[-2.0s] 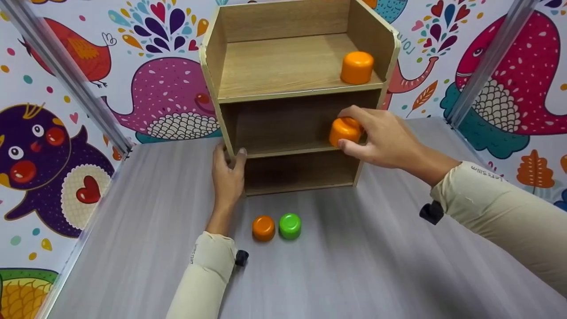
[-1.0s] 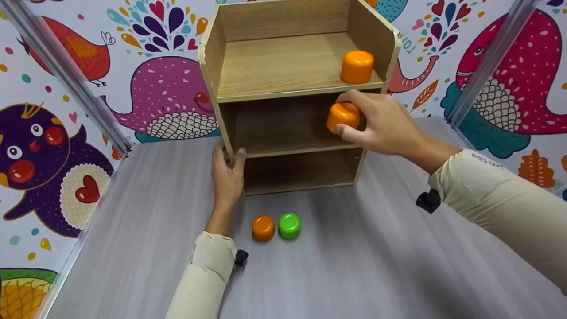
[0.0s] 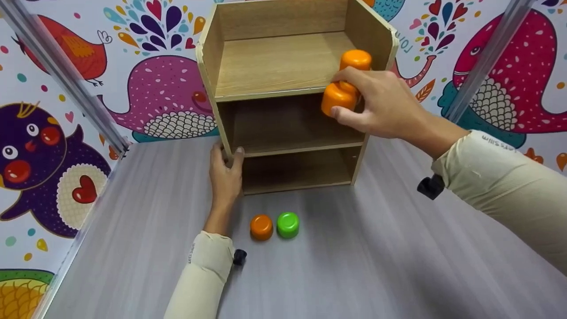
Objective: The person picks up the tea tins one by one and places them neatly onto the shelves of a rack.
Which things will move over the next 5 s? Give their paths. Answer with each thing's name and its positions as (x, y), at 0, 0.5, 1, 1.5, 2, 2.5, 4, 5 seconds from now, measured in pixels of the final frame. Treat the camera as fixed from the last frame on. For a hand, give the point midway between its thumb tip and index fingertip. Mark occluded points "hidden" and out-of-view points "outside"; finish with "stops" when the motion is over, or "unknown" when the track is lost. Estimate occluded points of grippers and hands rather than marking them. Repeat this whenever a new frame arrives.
orange tea tin: (338, 99) (333, 76) (331, 57) (327, 46) (326, 40) (324, 50) (322, 63) (322, 66)
right hand: (331, 99) (326, 76) (323, 57) (320, 45) (320, 39) (318, 47) (318, 58) (317, 63)

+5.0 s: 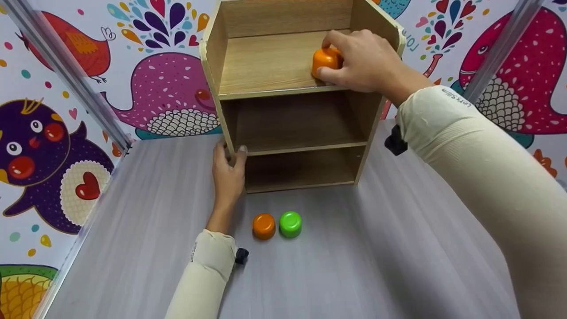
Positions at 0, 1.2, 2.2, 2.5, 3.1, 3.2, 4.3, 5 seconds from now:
right hand: (321, 61) (324, 51) (338, 78) (341, 99) (318, 154) (314, 164) (303, 203) (295, 219)

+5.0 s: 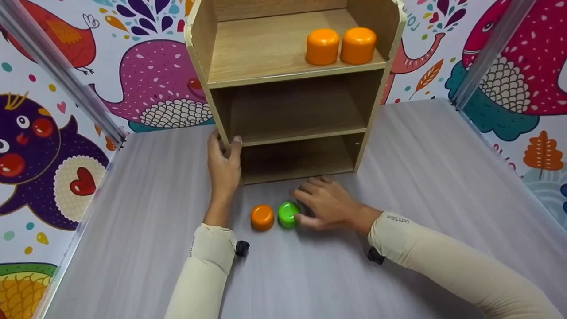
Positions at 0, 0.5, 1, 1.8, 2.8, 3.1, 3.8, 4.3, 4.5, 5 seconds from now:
green tea tin: (289, 214) (289, 214) (289, 215) (289, 215) (295, 214) (296, 215) (302, 212) stops
right hand: (294, 209) (290, 217) (288, 218) (283, 221) (290, 218) (291, 220) (295, 215) stops

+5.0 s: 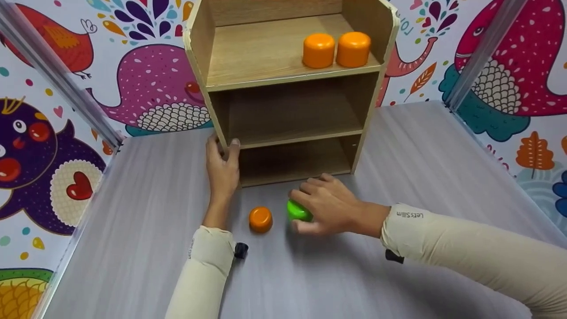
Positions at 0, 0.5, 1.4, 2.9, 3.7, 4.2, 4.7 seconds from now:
green tea tin: (299, 210) (300, 208) (295, 199) (297, 155) (295, 136) (291, 120) (291, 102)
right hand: (293, 215) (295, 213) (290, 203) (288, 157) (286, 137) (282, 123) (280, 104)

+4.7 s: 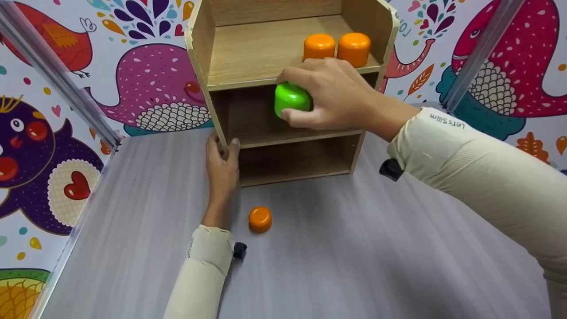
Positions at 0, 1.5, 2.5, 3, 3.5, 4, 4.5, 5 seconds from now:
green tea tin: (292, 101) (277, 21) (285, 20) (283, 29) (282, 41) (282, 49) stops
right hand: (281, 103) (267, 21) (278, 23) (276, 31) (276, 42) (275, 47) (276, 45) (277, 32)

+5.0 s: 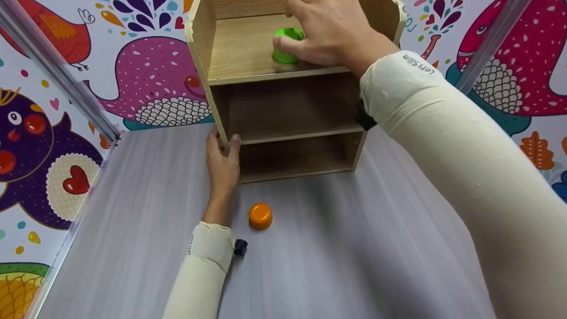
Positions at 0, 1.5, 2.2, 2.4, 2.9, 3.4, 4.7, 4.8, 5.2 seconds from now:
right hand: (280, 25) (274, 153) (266, 205) (264, 211) (264, 218) (261, 220) stops

